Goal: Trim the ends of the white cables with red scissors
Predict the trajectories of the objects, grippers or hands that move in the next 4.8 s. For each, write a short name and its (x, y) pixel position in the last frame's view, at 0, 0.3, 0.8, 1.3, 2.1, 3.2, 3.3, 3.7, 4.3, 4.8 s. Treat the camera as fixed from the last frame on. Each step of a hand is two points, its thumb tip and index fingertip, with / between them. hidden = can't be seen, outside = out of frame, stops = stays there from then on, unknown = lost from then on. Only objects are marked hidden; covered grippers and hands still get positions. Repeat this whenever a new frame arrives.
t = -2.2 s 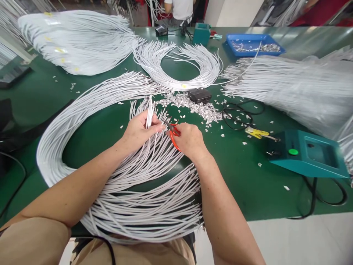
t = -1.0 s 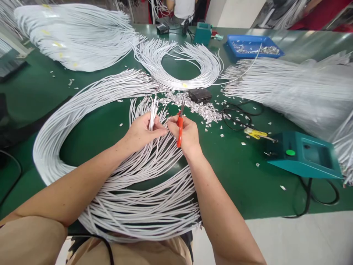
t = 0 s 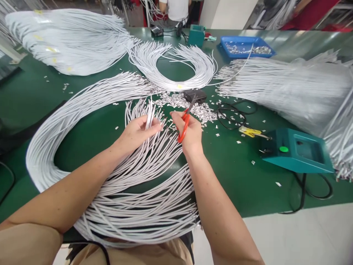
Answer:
red scissors: (185, 121) (185, 122) (181, 124) (180, 124) (167, 131) (179, 125) (179, 126) (176, 125) (175, 126) (182, 123)
left hand: (162, 125)/(157, 126) (162, 126)/(160, 124) (162, 125)/(158, 125) (162, 126)/(163, 121) (158, 124)/(155, 120) (157, 122)/(157, 124) (159, 122)/(158, 127) (162, 127)/(160, 126) (161, 125)/(157, 126) (164, 129)/(157, 128)
right hand: (174, 113)/(173, 117) (171, 114)/(170, 113) (167, 117)/(166, 120) (164, 115)/(170, 130) (161, 129)/(168, 136) (166, 121)/(163, 123) (162, 121)/(159, 120) (160, 121)/(165, 125) (161, 118)/(164, 124) (165, 116)/(165, 119)

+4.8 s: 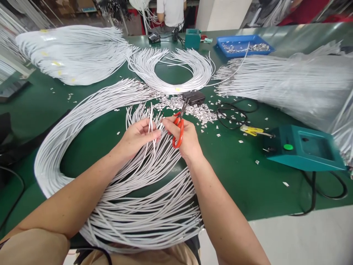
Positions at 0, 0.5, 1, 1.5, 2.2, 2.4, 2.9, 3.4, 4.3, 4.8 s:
red scissors: (179, 126) (170, 131) (166, 133) (167, 133) (178, 128) (177, 127) (173, 129) (180, 127) (167, 132) (178, 129)
bunch of white cables: (150, 134) (142, 132) (143, 133) (142, 133) (148, 136) stops
left hand: (162, 132)/(156, 132) (156, 126)/(145, 125) (157, 128)/(149, 126) (156, 127)/(146, 128) (160, 131)/(150, 132) (161, 131)/(150, 132) (162, 132)/(153, 129) (163, 133)/(157, 130) (156, 129)/(155, 127) (158, 127)/(159, 130)
right hand: (162, 119)/(162, 123) (162, 128)/(165, 132) (165, 132)/(168, 138) (169, 133)/(170, 139) (159, 125)/(161, 126) (159, 123)/(164, 130) (157, 123)/(160, 127) (163, 119)/(163, 124) (164, 131)/(169, 137) (165, 125)/(164, 127)

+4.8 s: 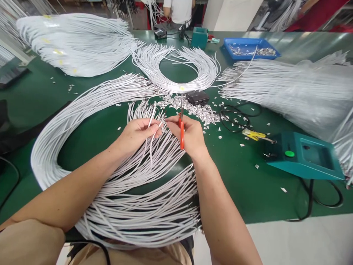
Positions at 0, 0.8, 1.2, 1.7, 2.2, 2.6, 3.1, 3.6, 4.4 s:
red scissors: (182, 129) (186, 124) (191, 122) (182, 125) (170, 131) (168, 132) (175, 131) (181, 128) (178, 130)
bunch of white cables: (150, 133) (148, 133) (155, 133) (159, 141) (151, 140) (149, 140) (152, 140) (155, 144) (151, 144)
left hand: (161, 125)/(162, 128) (163, 129)/(157, 125) (162, 124)/(159, 136) (166, 131)/(167, 124) (163, 130)/(162, 121) (160, 130)/(157, 127) (159, 127)/(161, 127) (165, 132)/(165, 137) (162, 130)/(159, 129)
right hand: (169, 123)/(167, 125) (171, 115)/(173, 127) (178, 113)/(178, 116) (165, 120)/(167, 121) (167, 130)/(171, 136) (166, 130)/(170, 137) (167, 129)/(169, 133) (164, 121)/(166, 129) (164, 121)/(168, 125)

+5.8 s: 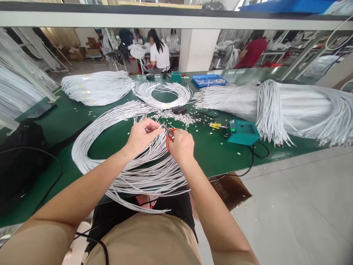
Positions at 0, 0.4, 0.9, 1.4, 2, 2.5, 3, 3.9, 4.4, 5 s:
red scissors: (169, 137) (168, 138) (179, 130) (189, 129) (192, 134) (192, 134) (194, 133) (193, 135) stops
bunch of white cables: (150, 143) (150, 144) (154, 141) (155, 137) (161, 141) (147, 136) (153, 138) stops
thick bundle of white cables: (148, 182) (148, 182) (148, 182) (148, 182) (148, 182) (148, 182) (135, 178) (138, 193) (137, 173) (135, 148)
left hand: (162, 131)/(159, 129) (161, 130)/(158, 129) (163, 129)/(160, 128) (160, 122)/(157, 119) (155, 156)/(157, 153) (141, 154)/(147, 152) (125, 174)/(133, 163) (133, 189)/(133, 192) unknown
right hand: (171, 135)/(172, 138) (165, 137)/(170, 141) (168, 123)/(166, 128) (180, 123)/(182, 132) (193, 134)/(193, 135) (193, 134)/(193, 135) (193, 134)/(194, 136) stops

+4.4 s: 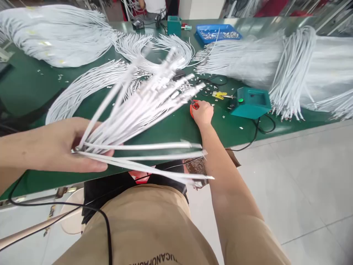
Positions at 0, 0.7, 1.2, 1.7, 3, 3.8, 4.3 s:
red scissors: (194, 107) (195, 108) (155, 132) (140, 106) (139, 89) (145, 92) (147, 91)
thick bundle of white cables: (125, 150) (120, 121) (128, 129) hidden (133, 111) (130, 117) (134, 124)
right hand: (194, 108)/(194, 108) (196, 107)/(195, 111) (156, 132)/(153, 130) (136, 107)/(134, 105) (126, 87)/(130, 91) (131, 83)/(134, 91) (133, 82)/(137, 91)

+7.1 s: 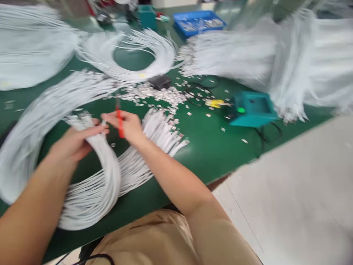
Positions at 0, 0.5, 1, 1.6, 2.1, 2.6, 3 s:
red scissors: hidden (122, 122) (121, 125) (121, 123) (117, 113) stops
thick bundle of white cables: (109, 162) (101, 151) (99, 151) (98, 151) (100, 154) (104, 152) (101, 154)
left hand: (108, 131)/(100, 126) (96, 121)/(95, 117) (97, 122)/(93, 120) (94, 120)/(88, 119) (99, 124)/(96, 121) (105, 126)/(98, 122) (99, 123)/(97, 120)

